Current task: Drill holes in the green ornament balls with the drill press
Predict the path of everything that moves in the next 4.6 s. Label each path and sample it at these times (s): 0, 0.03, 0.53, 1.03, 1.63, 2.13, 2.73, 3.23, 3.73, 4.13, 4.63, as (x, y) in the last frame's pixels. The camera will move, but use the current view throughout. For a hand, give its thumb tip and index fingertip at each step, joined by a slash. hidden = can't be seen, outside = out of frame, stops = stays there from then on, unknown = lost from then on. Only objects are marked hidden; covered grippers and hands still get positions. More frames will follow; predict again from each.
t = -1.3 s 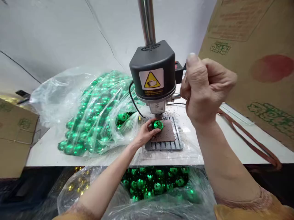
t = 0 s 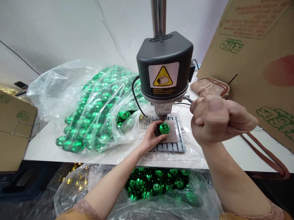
drill press feed lever: (190, 101) (189, 101) (190, 103) (189, 102) (189, 101) (189, 98) (194, 98) (198, 96) (196, 97) (194, 95) (191, 99)
green faceted ornament ball: hidden hidden hidden hidden hidden hidden (151, 129) (157, 124) (162, 127) stops
left hand: (167, 135)/(163, 123) (168, 135)/(163, 123) (168, 135)/(163, 123) (168, 134)/(162, 122) (140, 195)/(147, 186) (125, 118)/(129, 111) (153, 131)/(150, 122) (161, 128)/(157, 118) (167, 133)/(162, 122) stops
right hand: (205, 103)/(211, 127) (204, 105)/(212, 128) (197, 114)/(210, 131) unknown

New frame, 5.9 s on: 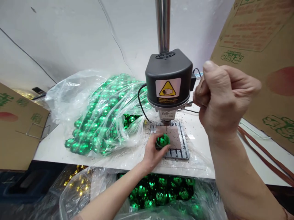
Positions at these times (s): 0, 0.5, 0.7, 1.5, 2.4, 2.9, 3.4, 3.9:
green faceted ornament ball: hidden hidden hidden (140, 124) (156, 129) (162, 129) (165, 131) (165, 132)
left hand: (169, 147)/(164, 137) (132, 146)/(140, 140) (131, 122)/(136, 118) (142, 125)/(142, 118) (155, 126)/(154, 121) (163, 131)/(158, 124) (167, 136)/(163, 126) (169, 137)/(164, 127)
right hand: (205, 64)/(202, 94) (205, 69)/(201, 95) (206, 70)/(201, 96) (206, 71)/(201, 98) (210, 67)/(204, 98) (210, 66)/(205, 98) (217, 64)/(201, 97) (215, 68)/(196, 95)

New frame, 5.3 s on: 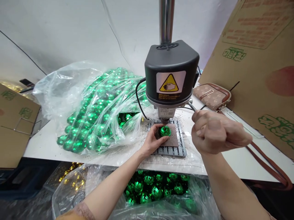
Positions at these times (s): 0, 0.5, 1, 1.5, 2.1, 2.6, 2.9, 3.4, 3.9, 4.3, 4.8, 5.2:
drill press feed lever: (193, 108) (192, 109) (193, 103) (191, 104) (193, 103) (195, 104) (196, 103) (197, 103) (197, 103) (196, 104) (194, 106) (194, 109)
green faceted ornament ball: (165, 131) (165, 131) (160, 155) hidden hidden hidden hidden hidden hidden hidden hidden hidden
green faceted ornament ball: hidden hidden hidden hidden (131, 118) (151, 128) (158, 126) (163, 129) (165, 131) stops
left hand: (169, 137)/(163, 126) (169, 137)/(163, 127) (167, 163)/(161, 149) (130, 121)/(134, 118) (132, 116)/(133, 112) (150, 124)/(150, 120) (160, 130)/(156, 120) (165, 135)/(162, 123) (168, 136)/(163, 126) stops
right hand: (204, 118)/(212, 136) (197, 127)/(207, 143) (217, 72)/(210, 106) (217, 75)/(209, 109) (217, 76)/(208, 110) (220, 77)/(207, 108) (223, 77)/(208, 108) (223, 80)/(210, 110) (221, 80)/(208, 111) (220, 98)/(204, 125) (208, 109)/(207, 133) (203, 118)/(207, 138)

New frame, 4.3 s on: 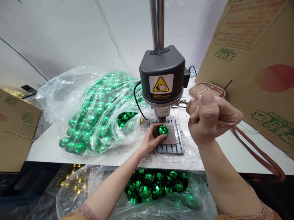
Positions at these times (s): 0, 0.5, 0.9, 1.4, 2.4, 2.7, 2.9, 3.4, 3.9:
green faceted ornament ball: (163, 130) (163, 130) (163, 131) (163, 131) (124, 198) stops
green faceted ornament ball: hidden hidden hidden hidden hidden (131, 114) (142, 125) (156, 129) (161, 130)
left hand: (166, 135)/(161, 126) (166, 135)/(162, 126) (167, 135)/(161, 126) (167, 135)/(161, 126) (133, 116)/(133, 110) (136, 114)/(134, 109) (139, 119)/(142, 117) (158, 131)/(155, 123) (165, 134)/(161, 125)
right hand: (203, 96)/(194, 121) (196, 107)/(198, 129) (193, 115)/(199, 133) (197, 101)/(196, 123) (201, 79)/(195, 108) (200, 80)/(194, 108) (202, 79)/(195, 107) (203, 81)/(196, 108) (203, 83)/(196, 109)

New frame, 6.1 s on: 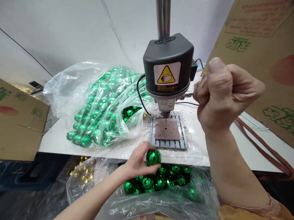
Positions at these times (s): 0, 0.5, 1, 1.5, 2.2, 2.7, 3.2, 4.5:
green faceted ornament ball: hidden hidden (134, 113) (158, 122) (166, 125) stops
left hand: (158, 163)/(155, 152) (131, 123)/(137, 119) (135, 116)/(138, 109) (159, 124)/(154, 117) (169, 131)/(164, 121) stops
right hand: (211, 63)/(203, 96) (211, 69)/(202, 101) (211, 73)/(202, 104) (211, 74)/(201, 104) (210, 78)/(203, 105) (210, 70)/(204, 102) (209, 92)/(203, 119) (208, 80)/(205, 109)

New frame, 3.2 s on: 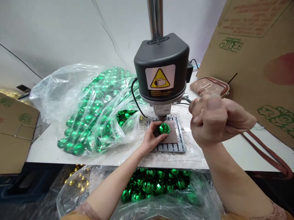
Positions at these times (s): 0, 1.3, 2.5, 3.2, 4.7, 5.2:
drill press feed lever: (188, 101) (188, 98) (188, 100) (191, 101) (198, 98) (193, 100)
green faceted ornament ball: hidden hidden (133, 111) (147, 133) (164, 128) (163, 129)
left hand: (168, 134)/(161, 124) (167, 133)/(161, 125) (133, 113)/(136, 108) (145, 129)/(147, 124) (169, 133)/(163, 122) (167, 132)/(162, 123)
right hand: (208, 97)/(202, 125) (207, 84)/(204, 115) (207, 76)/(198, 109) (212, 76)/(199, 109) (210, 79)/(201, 113) (210, 76)/(202, 112)

